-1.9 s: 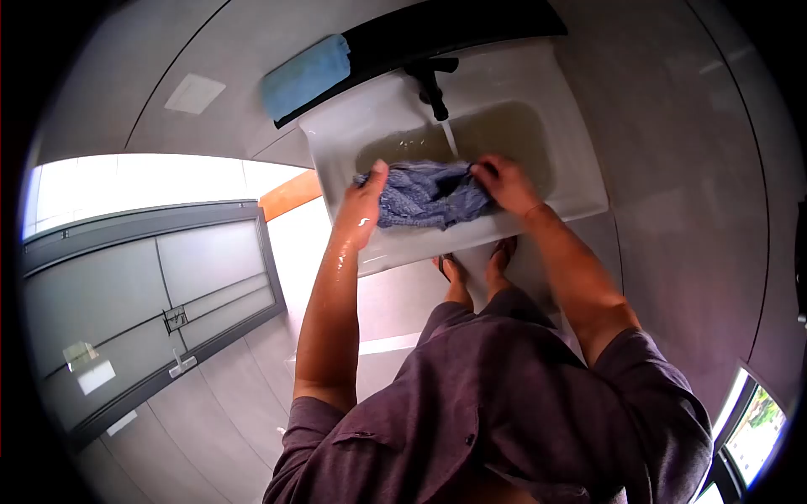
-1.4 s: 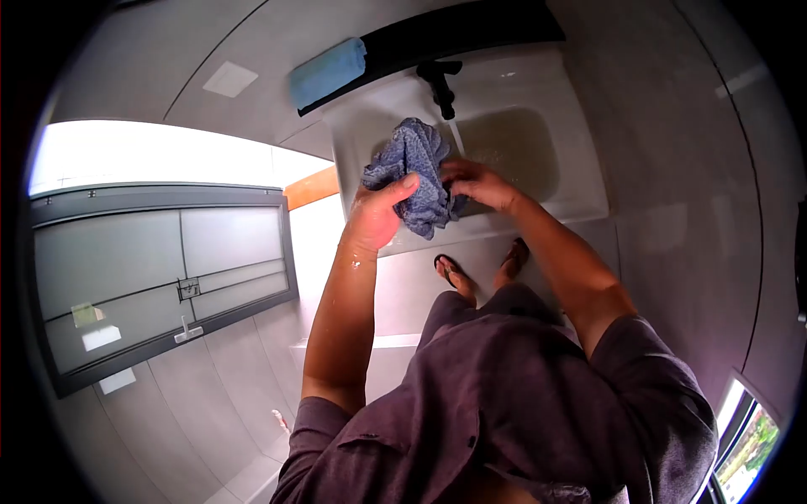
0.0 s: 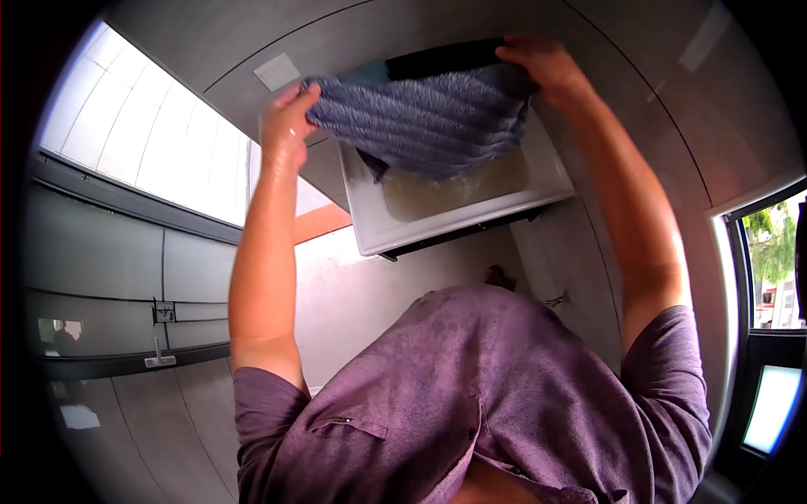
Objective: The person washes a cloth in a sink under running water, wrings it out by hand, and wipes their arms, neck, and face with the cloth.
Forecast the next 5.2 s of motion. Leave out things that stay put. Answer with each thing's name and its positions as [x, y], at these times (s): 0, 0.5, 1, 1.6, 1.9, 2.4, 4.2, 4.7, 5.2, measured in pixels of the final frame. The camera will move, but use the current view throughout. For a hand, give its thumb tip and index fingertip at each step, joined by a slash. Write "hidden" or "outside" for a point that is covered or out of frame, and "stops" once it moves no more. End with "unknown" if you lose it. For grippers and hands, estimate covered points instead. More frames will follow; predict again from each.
blue-gray striped cloth: [422, 122] [428, 127] [441, 156] [461, 184] [462, 196] [460, 151] [437, 162] [448, 189] [435, 169]
left hand: [315, 82]/[322, 82] [317, 71]/[318, 65] [373, 149]/[366, 146] [444, 173]/[439, 163] [443, 179]/[441, 174] [384, 140]/[381, 133] [428, 151]/[441, 143] [439, 171]/[434, 168] [422, 157]/[432, 148]
right hand: [499, 48]/[502, 41] [513, 77]/[508, 69] [523, 113]/[522, 107] [469, 168]/[470, 160] [459, 169]/[460, 165] [529, 117]/[526, 112] [419, 174]/[412, 171] [466, 179]/[465, 172] [436, 152]/[429, 155]

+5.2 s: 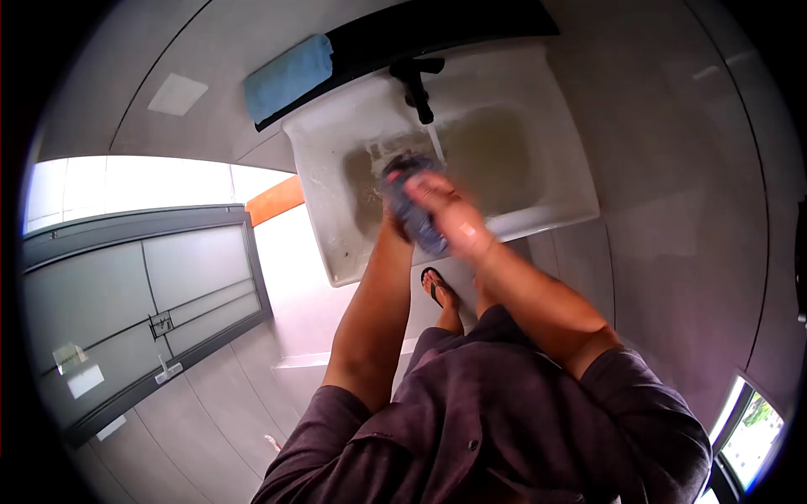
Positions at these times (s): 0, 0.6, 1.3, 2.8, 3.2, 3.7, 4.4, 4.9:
blue-gray striped cloth: [411, 199] [432, 197] [410, 180] [428, 175] [424, 184] [426, 192] [430, 218] [412, 220]
left hand: [395, 172]/[409, 158] [412, 185]/[409, 180] [401, 171]/[424, 157] [442, 199]/[420, 178] [410, 190]/[422, 189] [364, 186]/[369, 182] [384, 198]/[362, 168] [357, 204]/[380, 195]
right hand: [409, 186]/[401, 186] [445, 162]/[457, 160] [377, 225]/[383, 202] [456, 152]/[448, 150] [426, 207]/[439, 170] [517, 171]/[527, 161] [418, 195]/[411, 209] [430, 206]/[403, 208]

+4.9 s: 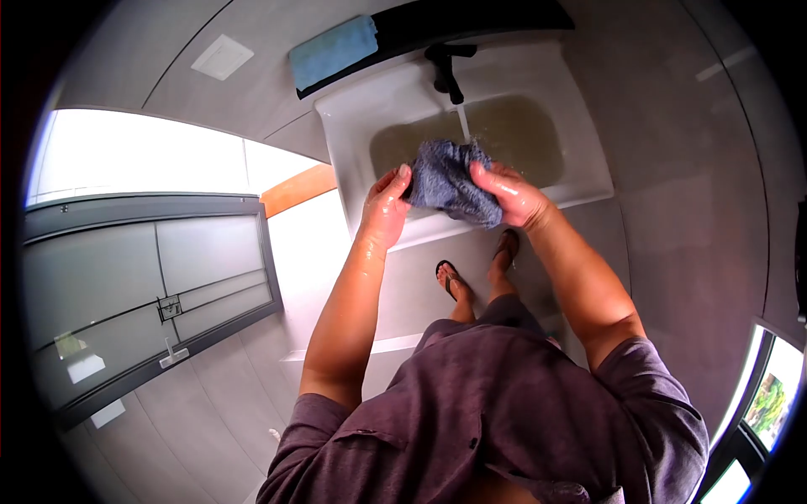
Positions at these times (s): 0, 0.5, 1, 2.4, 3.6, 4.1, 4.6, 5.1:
blue-gray striped cloth: [449, 181] [465, 169] [463, 184] [474, 153] [450, 169] [470, 165] [423, 152] [470, 175]
left hand: [397, 166]/[415, 162] [380, 154]/[361, 138] [445, 158]/[439, 143] [411, 141]/[403, 140] [440, 159]/[449, 156] [438, 156]/[447, 153] [435, 145]/[443, 145] [448, 156]/[442, 162]
right hand: [471, 162]/[442, 169] [549, 117]/[537, 120] [485, 148]/[494, 140] [530, 119]/[532, 125] [460, 152]/[465, 145] [493, 134]/[480, 132] [437, 152]/[442, 139] [488, 151]/[490, 148]

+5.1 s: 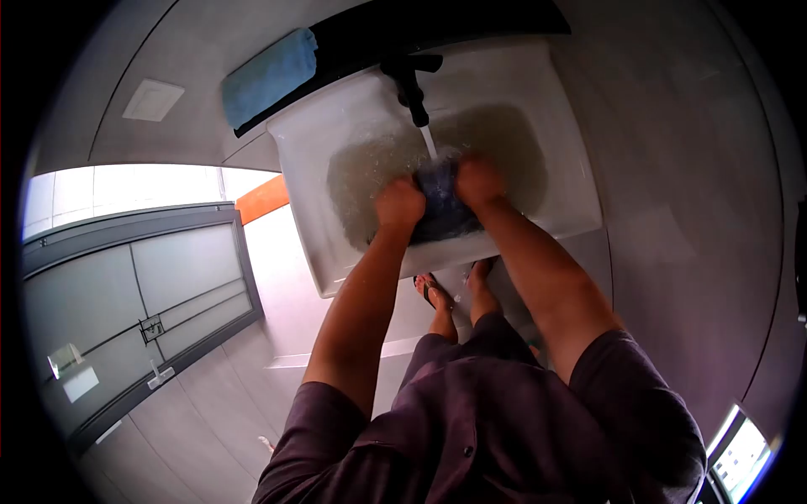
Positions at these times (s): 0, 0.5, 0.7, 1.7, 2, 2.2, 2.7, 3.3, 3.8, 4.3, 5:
blue-gray striped cloth: [440, 199] [444, 199] [438, 212] [334, 253] [332, 244] [332, 233] [420, 198] [413, 202] [434, 196] [415, 213] [429, 200]
left hand: [414, 180]/[409, 185] [438, 176]/[436, 158] [433, 193]/[422, 169] [317, 269]/[294, 255] [320, 252]/[295, 238] [313, 228]/[284, 208] [375, 181]/[369, 165] [382, 170]/[408, 160] [413, 179]/[400, 172] [386, 175]/[422, 172] [418, 200]/[391, 182]
right hand: [460, 172]/[463, 167] [437, 159]/[441, 154] [431, 175]/[427, 175] [435, 187]/[436, 181] [439, 179]/[443, 173] [446, 179]/[456, 179] [461, 160]/[460, 166] [395, 210]/[386, 192] [449, 160]/[459, 149] [405, 204]/[400, 199] [452, 170]/[462, 165]

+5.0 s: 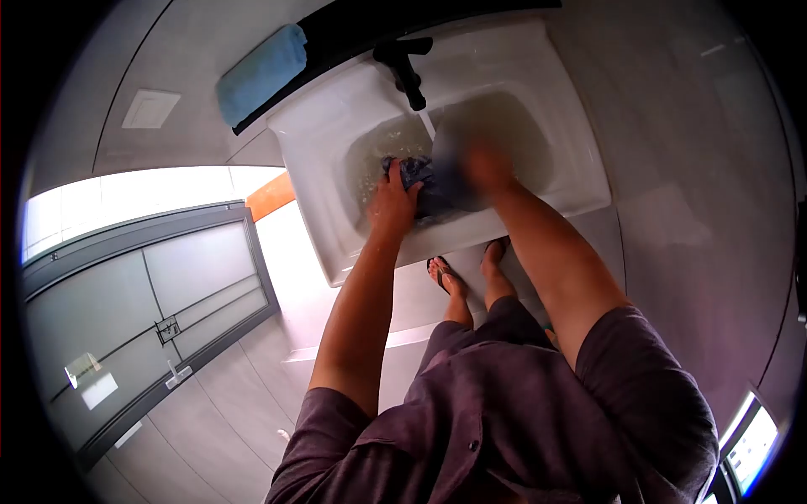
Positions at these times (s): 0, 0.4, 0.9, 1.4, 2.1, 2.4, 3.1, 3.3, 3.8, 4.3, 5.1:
blue-gray striped cloth: [434, 184] [396, 197] [438, 205] [429, 258] [404, 307] [415, 309] [424, 287] [417, 287] [450, 259] stops
left hand: [422, 185]/[394, 168] [387, 157]/[423, 159] [432, 191]/[420, 180] [414, 299]/[404, 272] [361, 314]/[347, 295] [375, 334]/[364, 306] [346, 305]/[342, 288] [335, 301]/[336, 280] [355, 316]/[361, 305] [358, 299]/[360, 283] [331, 297]/[324, 254]
right hand: [455, 153]/[465, 147] [371, 235]/[373, 211] [461, 206]/[466, 151] [445, 286]/[452, 255] [456, 321]/[453, 308] [471, 314]/[484, 298] [521, 270]/[525, 253] [528, 260]/[523, 244] [534, 237]/[533, 228] [529, 256]/[525, 235] [507, 261]/[513, 246]

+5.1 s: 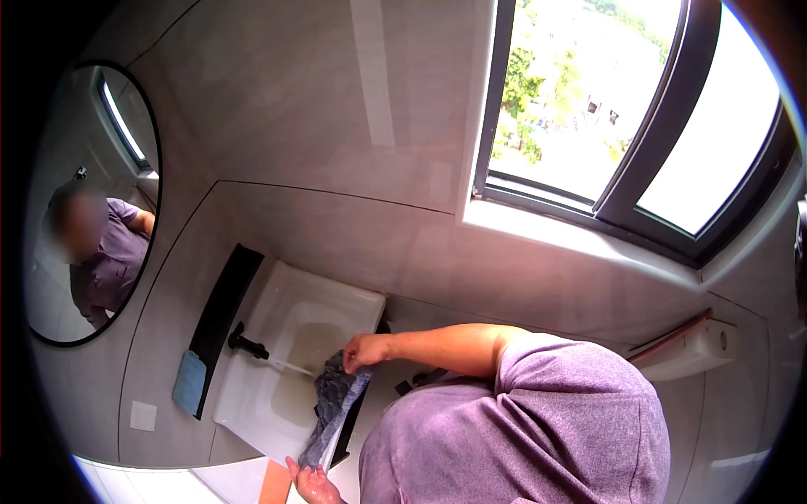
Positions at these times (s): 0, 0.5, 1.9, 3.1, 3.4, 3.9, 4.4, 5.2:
blue-gray striped cloth: [334, 403] [341, 407] [324, 429] [321, 436] [312, 437] [324, 435] [331, 430] [310, 426]
left hand: [306, 471]/[288, 456] [315, 460]/[303, 447] [305, 478]/[288, 471] [304, 481]/[286, 475] [334, 456]/[300, 443] [310, 477]/[292, 469] [313, 470]/[296, 462] [336, 454]/[323, 446]
right hand: [349, 374]/[350, 368] [363, 374]/[371, 365] [351, 368]/[355, 359] [339, 390]/[341, 378] [326, 433]/[318, 424] [326, 391]/[327, 382] [343, 381]/[345, 372] [336, 457]/[325, 454]

